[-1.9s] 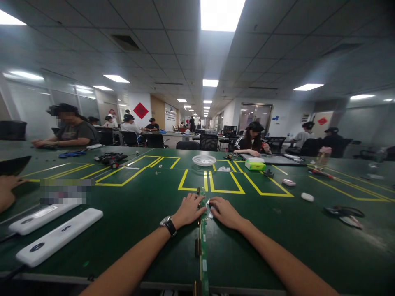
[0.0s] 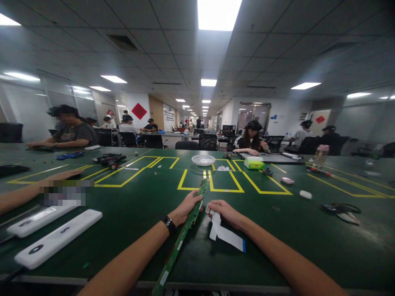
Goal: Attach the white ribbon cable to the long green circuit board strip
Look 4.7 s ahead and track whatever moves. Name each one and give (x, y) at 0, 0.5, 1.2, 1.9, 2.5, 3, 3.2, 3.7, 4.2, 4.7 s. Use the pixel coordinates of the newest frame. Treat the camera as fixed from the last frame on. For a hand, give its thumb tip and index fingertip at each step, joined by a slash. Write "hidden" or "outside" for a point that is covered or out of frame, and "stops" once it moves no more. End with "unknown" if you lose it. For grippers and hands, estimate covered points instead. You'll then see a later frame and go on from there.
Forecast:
long green circuit board strip: (185, 232) (184, 233) (186, 234) (188, 233) (189, 232) (191, 231) (191, 230) stops

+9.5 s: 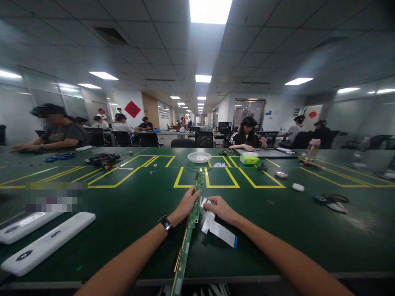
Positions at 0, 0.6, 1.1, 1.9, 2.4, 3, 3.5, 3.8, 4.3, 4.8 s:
long green circuit board strip: (190, 228) (190, 228) (190, 228) (188, 229) (194, 226) (205, 193) (199, 201) (205, 195) (200, 200) (198, 202)
white ribbon cable with blue tip: (215, 227) (215, 227) (216, 227) (219, 227) (221, 223) (232, 205) (227, 208) (229, 204) (226, 207) (224, 207)
left hand: (201, 190)/(203, 188) (201, 190)/(202, 188) (201, 191)/(202, 189) (203, 194)/(205, 192) (198, 190)/(201, 199) (188, 186)/(193, 187) (182, 181)/(187, 185) (185, 184)/(188, 187) (185, 187)/(187, 189) (188, 187)/(189, 194)
right hand: (203, 206)/(205, 210) (203, 205)/(205, 210) (203, 206)/(205, 210) (204, 207)/(204, 213) (205, 204)/(206, 208) (228, 188)/(230, 186) (220, 195)/(218, 194) (223, 192)/(222, 192) (219, 196)/(216, 194) (216, 197)/(214, 194)

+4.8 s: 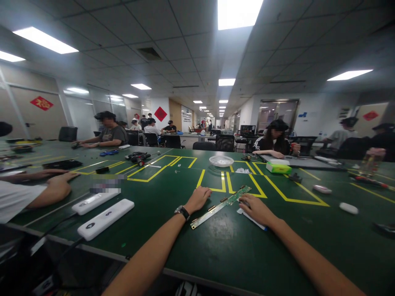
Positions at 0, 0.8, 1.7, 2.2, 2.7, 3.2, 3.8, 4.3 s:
long green circuit board strip: (220, 206) (213, 213) (217, 219) (210, 226) (202, 227) (203, 226) (207, 231) (209, 230)
white ribbon cable with blue tip: (249, 217) (237, 212) (238, 212) (234, 220) (236, 226) (242, 230) (238, 236) (237, 236)
left hand: (211, 190)/(212, 197) (211, 189)/(213, 194) (213, 195)/(214, 192) (222, 206)/(222, 199) (221, 209)/(223, 197) (219, 201)/(217, 190) (224, 193)/(225, 198) (224, 193)/(225, 196)
right hand: (241, 205)/(238, 201) (236, 209)/(230, 203) (238, 208)/(229, 203) (236, 215)/(224, 211) (234, 216)/(228, 213) (232, 215)/(232, 211) (226, 211)/(229, 218) (227, 211)/(229, 219)

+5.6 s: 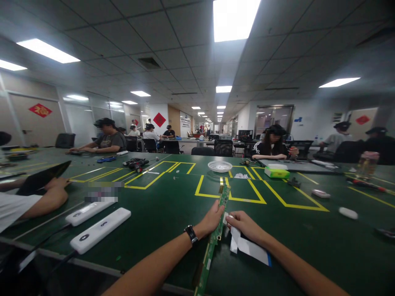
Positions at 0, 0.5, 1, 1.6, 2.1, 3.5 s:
long green circuit board strip: (214, 237) (224, 228) (227, 224) (228, 220) (224, 231) (223, 231)
white ribbon cable with blue tip: (244, 244) (251, 228) (249, 223) (250, 222) (247, 228) (243, 225)
left hand: (226, 205)/(228, 204) (215, 198)/(216, 195) (210, 196)/(212, 195) (209, 199)/(212, 196) (210, 200)/(212, 196) (216, 205)/(218, 204)
right hand: (227, 218)/(232, 228) (239, 207)/(241, 213) (245, 211)/(244, 212) (246, 209)/(246, 210) (242, 211)/(241, 214) (239, 212)/(234, 214)

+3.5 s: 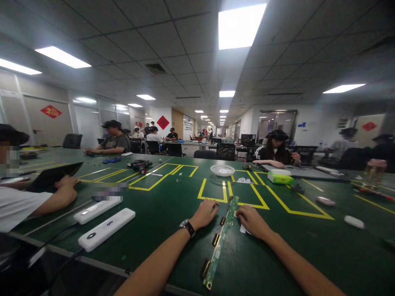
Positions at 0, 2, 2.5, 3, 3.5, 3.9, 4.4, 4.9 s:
long green circuit board strip: (224, 235) hidden (205, 244) (205, 244) (209, 246) (214, 239) (218, 238) (219, 235)
white ribbon cable with blue tip: (244, 229) (243, 243) (239, 247) (238, 247) (245, 248) (244, 245) (249, 237) (245, 234)
right hand: (240, 217)/(236, 219) (231, 215)/(236, 225) (229, 217)/(233, 224) (229, 216)/(232, 223) (229, 218)/(232, 227) (230, 216)/(233, 225) (239, 214)/(241, 217) (239, 218)/(237, 220)

